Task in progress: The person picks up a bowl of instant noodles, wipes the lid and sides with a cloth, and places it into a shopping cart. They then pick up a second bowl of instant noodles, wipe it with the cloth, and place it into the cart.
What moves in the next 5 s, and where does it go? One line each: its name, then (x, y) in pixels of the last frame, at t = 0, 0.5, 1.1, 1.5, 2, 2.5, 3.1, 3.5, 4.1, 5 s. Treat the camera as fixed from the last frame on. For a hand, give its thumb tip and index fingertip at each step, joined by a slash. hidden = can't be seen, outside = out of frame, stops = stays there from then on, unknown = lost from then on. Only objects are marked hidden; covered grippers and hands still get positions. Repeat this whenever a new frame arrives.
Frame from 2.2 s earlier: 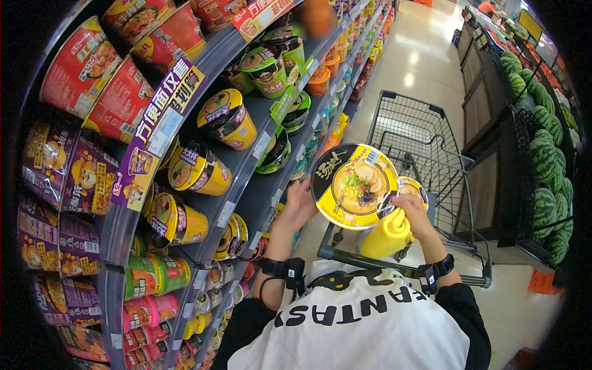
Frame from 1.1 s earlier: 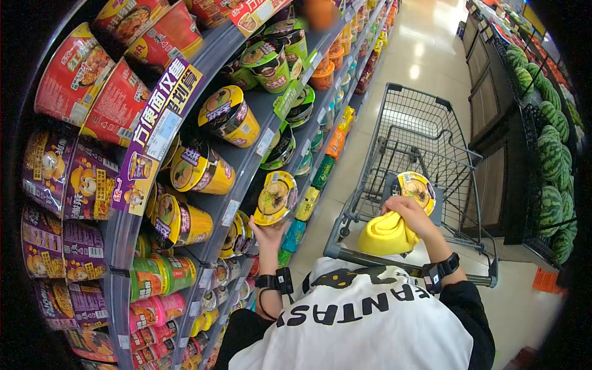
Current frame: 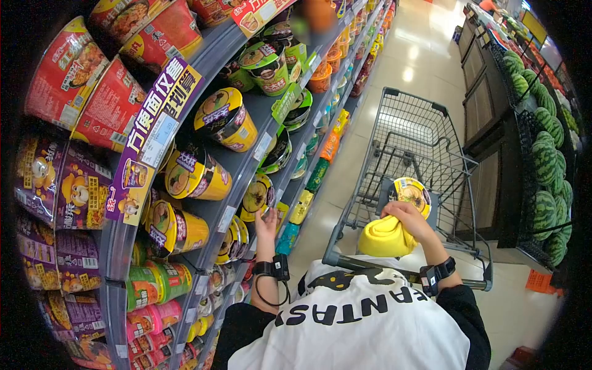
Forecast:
yellow and black instant noodle bowl: (412, 197) (412, 197) (412, 197) (409, 200) (410, 200) (413, 197) (377, 195) (355, 216) (283, 204) (255, 195)
yellow cleaning cloth: (387, 238) (388, 236) (413, 224) (437, 220) (429, 226) (426, 218) (427, 239) (408, 250) (380, 240) (384, 234)
left hand: (257, 209)/(265, 210) (263, 204)/(270, 205) (262, 206)/(266, 207) (261, 208)/(265, 210) (266, 211)/(271, 214) (269, 220)/(272, 221) (297, 200)/(313, 194) (308, 238)/(314, 212) (267, 233)/(280, 219) (249, 209)/(259, 209)
right hand: (388, 208)/(384, 218) (390, 206)/(385, 214) (420, 194)/(414, 201) (438, 194)/(439, 202) (430, 211)/(429, 218) (430, 196)/(428, 203) (426, 196)/(427, 202) (402, 213)/(398, 217) (386, 201)/(386, 215) (388, 198)/(388, 212)

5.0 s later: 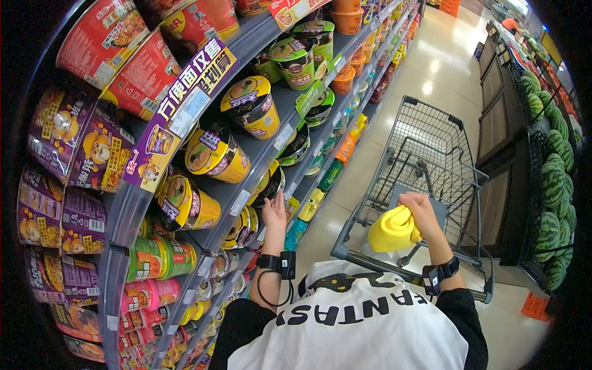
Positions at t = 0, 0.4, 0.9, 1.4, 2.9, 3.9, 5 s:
yellow cleaning cloth: (394, 230) (393, 231) (397, 222) (408, 207) (410, 121) (422, 98) (411, 95)
gray wire shopping cart: (426, 182) (426, 182) (426, 178) (430, 171) (450, 109) (458, 111) (458, 111)
left hand: (262, 198)/(272, 198) (267, 196)/(276, 198) (334, 259)/(337, 243) (335, 256)/(345, 222) (397, 146)/(391, 138) (417, 105)/(411, 101) (383, 85)/(393, 79)
right hand: (401, 195)/(399, 209) (398, 197)/(397, 212) (411, 187)/(402, 194) (422, 176)/(410, 177) (423, 116)/(409, 118) (431, 110)/(421, 100) (427, 116)/(418, 107)

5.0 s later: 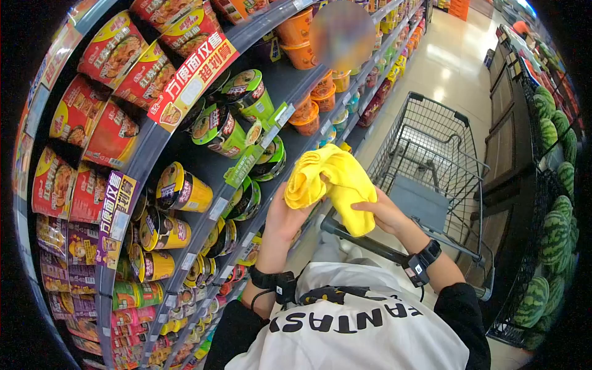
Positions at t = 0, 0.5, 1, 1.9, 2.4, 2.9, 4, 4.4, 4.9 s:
yellow cleaning cloth: (333, 180) (329, 177) (334, 181) (332, 194) (314, 193) (317, 194) (313, 199) (315, 195) (314, 192)
left hand: (287, 177)/(304, 165) (281, 177)/(294, 167) (284, 181)/(294, 181) (282, 184)/(288, 175) (266, 185)/(259, 175) (270, 189)/(262, 171) (252, 184)/(254, 179) (254, 186)/(255, 182) (250, 182)/(252, 177)
right hand: (354, 207)/(352, 188) (359, 193)/(359, 185) (367, 182)/(361, 185) (368, 186)/(359, 182) (362, 211)/(359, 186) (374, 201)/(369, 190) (366, 209)/(369, 201) (369, 184)/(369, 188) (374, 178)/(374, 185)

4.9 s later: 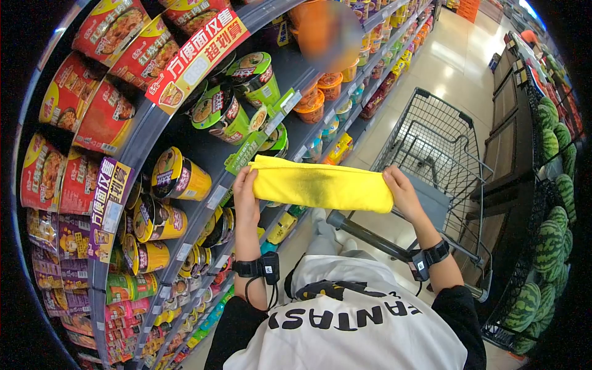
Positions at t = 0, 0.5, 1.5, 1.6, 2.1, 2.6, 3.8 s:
yellow cleaning cloth: (322, 185) (329, 190) (355, 191) (359, 189) (366, 179) (368, 178) (364, 174)
left hand: (253, 171)/(255, 166) (272, 173)/(264, 161) (361, 214)/(367, 199) (342, 198)/(346, 190) (233, 201)/(241, 203) (231, 197)/(239, 199) (243, 215)/(257, 203)
right hand: (385, 174)/(384, 181) (375, 192)/(375, 182) (372, 194)/(365, 182) (374, 194)/(366, 181) (385, 186)/(377, 172) (386, 181)/(381, 172) (377, 188)/(376, 167)

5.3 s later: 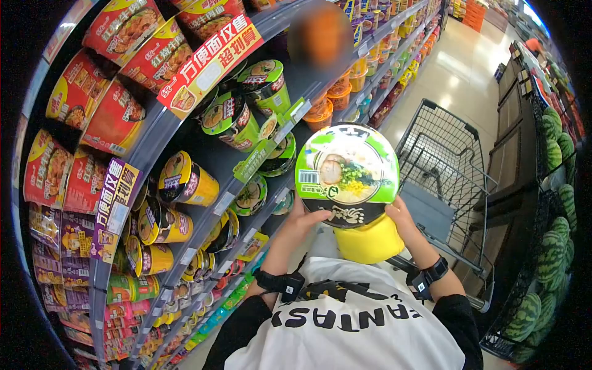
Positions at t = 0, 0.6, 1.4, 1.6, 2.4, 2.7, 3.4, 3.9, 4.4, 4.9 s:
yellow cleaning cloth: (369, 240) (375, 252) (381, 196) (381, 193) (370, 200) (374, 199) (385, 193) (383, 177) (373, 166) (348, 232)
green and black instant noodle bowl: (347, 176) (335, 209) (325, 199) (328, 199) (309, 170) (313, 171) (315, 168) (346, 194) (364, 207) (327, 204)
left hand: (326, 213)/(314, 181) (293, 200)/(298, 178) (298, 218)/(307, 200) (292, 212)/(303, 194) (295, 204)/(302, 181) (285, 203)/(291, 177) (284, 199)/(289, 177) (327, 217)/(305, 174) (345, 223)/(325, 174) (298, 220)/(291, 188)
right hand: (383, 204)/(375, 194) (373, 219)/(366, 213) (381, 211)/(383, 177) (377, 214)/(381, 174) (375, 226)/(370, 186) (379, 225)/(373, 188) (393, 204)/(393, 177) (392, 197)/(393, 169) (373, 204)/(370, 169) (375, 263)/(352, 259)

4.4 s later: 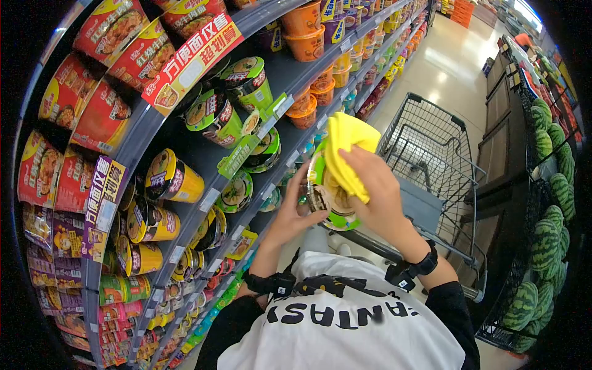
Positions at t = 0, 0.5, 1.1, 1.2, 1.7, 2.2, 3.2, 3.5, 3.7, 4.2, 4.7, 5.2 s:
yellow cleaning cloth: (350, 153) (328, 221) (374, 146) (372, 157) (363, 205) (397, 217) (432, 216) (427, 215) (427, 215) (436, 220) stops
green and black instant noodle bowl: (335, 188) (312, 175) (305, 185) (300, 189) (315, 187) (310, 176) (413, 192) (410, 193) (410, 193) (419, 198) stops
left hand: (326, 213)/(304, 165) (279, 211)/(273, 180) (264, 213)/(268, 189) (255, 211)/(272, 184) (273, 193)/(294, 182) (272, 189)/(289, 178) (277, 199)/(289, 187) (268, 211)/(275, 194) (266, 212)/(272, 195) (257, 204)/(264, 198) (238, 205)/(244, 207) (231, 201)/(234, 201)
right hand: (352, 192)/(346, 155) (358, 251)/(332, 247) (380, 172)/(379, 141) (379, 174)/(381, 141) (360, 200)/(352, 177) (416, 187)/(405, 194) (440, 192)/(436, 197) (436, 196)/(429, 202) (436, 200)/(430, 206) (441, 201)/(437, 207) (436, 198)/(443, 202) (433, 200)/(441, 201)

